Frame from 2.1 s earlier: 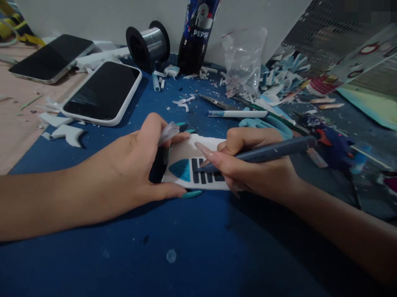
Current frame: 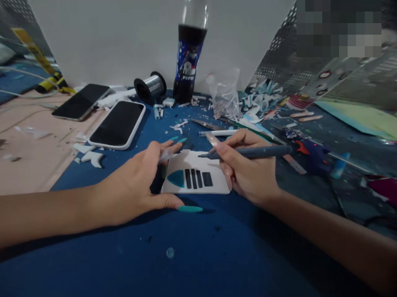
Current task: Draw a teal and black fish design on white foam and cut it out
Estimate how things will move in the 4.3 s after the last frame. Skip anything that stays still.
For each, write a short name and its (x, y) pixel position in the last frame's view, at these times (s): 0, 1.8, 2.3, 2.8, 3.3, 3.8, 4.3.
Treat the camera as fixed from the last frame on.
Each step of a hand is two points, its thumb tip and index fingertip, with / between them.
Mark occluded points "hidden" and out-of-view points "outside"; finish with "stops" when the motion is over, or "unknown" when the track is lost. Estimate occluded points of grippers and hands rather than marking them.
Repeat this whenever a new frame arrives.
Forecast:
white foam piece with fish drawing: (195, 172) hidden (200, 180) stops
dark grey acrylic marker: (246, 153) (235, 157) (235, 163) (229, 165) stops
right hand: (210, 141)/(228, 155) (200, 149)/(225, 162) (205, 153)/(225, 177) (195, 158)/(219, 180) (193, 161)/(217, 179) (194, 158)/(217, 179) (195, 158)/(222, 179)

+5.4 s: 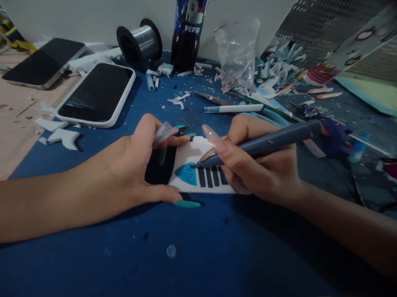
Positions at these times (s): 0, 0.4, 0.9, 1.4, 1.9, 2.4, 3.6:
white foam piece with fish drawing: (207, 166) (207, 165) (207, 166) (208, 166) (208, 166) (208, 160) (201, 179)
dark grey acrylic marker: (258, 146) (257, 146) (257, 145) (258, 146) (258, 146) (301, 124) (265, 117)
translucent marker cap: (163, 133) (162, 133) (162, 133) (163, 134) (163, 134) (160, 134) (167, 143)
left hand: (188, 195)/(164, 150) (187, 194)/(164, 150) (185, 193)/(162, 151) (187, 196)/(162, 152) (187, 196)/(162, 152) (182, 198)/(161, 149) (190, 219)/(173, 156)
right hand: (203, 140)/(236, 167) (205, 139)/(237, 166) (204, 140)/(235, 164) (204, 140)/(236, 166) (203, 141)/(237, 167) (252, 92)/(256, 128) (252, 97)/(234, 103)

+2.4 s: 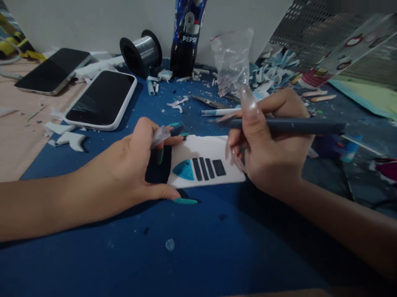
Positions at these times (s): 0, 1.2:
white foam piece with fish drawing: (205, 160) (198, 177)
dark grey acrylic marker: (282, 126) (256, 120)
translucent marker cap: (160, 136) (166, 145)
left hand: (180, 195)/(161, 150) (188, 216)/(172, 157)
right hand: (239, 99)/(246, 130) (242, 102)/(227, 107)

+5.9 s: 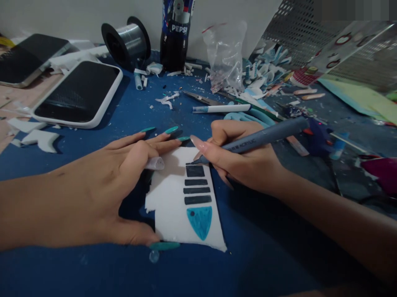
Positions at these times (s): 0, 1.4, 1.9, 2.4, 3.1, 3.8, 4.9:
dark grey acrylic marker: (252, 141) (258, 141) (253, 140) (245, 137) (239, 138) (238, 132) (233, 132)
right hand: (191, 141)/(234, 156) (192, 143)/(238, 160) (190, 141)/(230, 158) (179, 144)/(225, 157) (186, 144)/(226, 153) (186, 138)/(223, 149) (177, 135)/(214, 150)

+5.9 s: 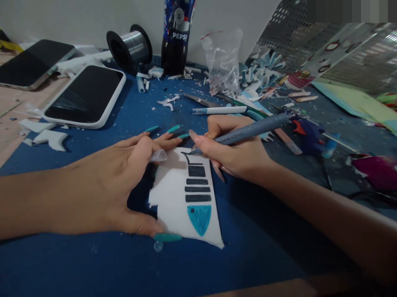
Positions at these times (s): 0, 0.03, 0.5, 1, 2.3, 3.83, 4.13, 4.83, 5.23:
dark grey acrylic marker: (239, 134) (240, 135) (246, 136) (248, 137) (258, 130) (257, 138) (256, 137) (233, 133) (233, 132)
left hand: (153, 219)/(166, 150) (153, 220)/(165, 151) (171, 226)/(164, 156) (169, 213)/(165, 150) (151, 224)/(172, 145) (154, 223)/(168, 150) unknown
right hand: (188, 137)/(225, 148) (189, 137)/(225, 149) (191, 143)/(231, 152) (193, 144)/(234, 151) (212, 135)/(249, 146) (196, 145)/(240, 155) (196, 142)/(240, 154) (185, 144)/(227, 144) (183, 142)/(227, 144)

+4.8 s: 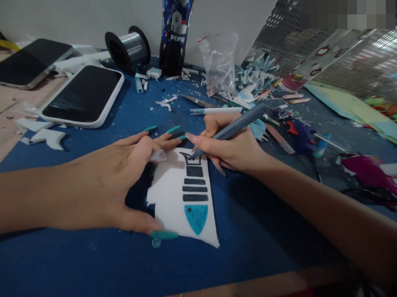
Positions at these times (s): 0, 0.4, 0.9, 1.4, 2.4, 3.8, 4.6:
dark grey acrylic marker: (228, 132) (229, 131) (227, 132) (229, 133) (229, 134) (233, 136) (237, 134)
left hand: (148, 218)/(165, 150) (144, 219)/(162, 151) (146, 219)/(164, 150) (145, 218)/(166, 147) (146, 217)/(165, 150) (154, 218)/(155, 167) (155, 220)/(152, 171)

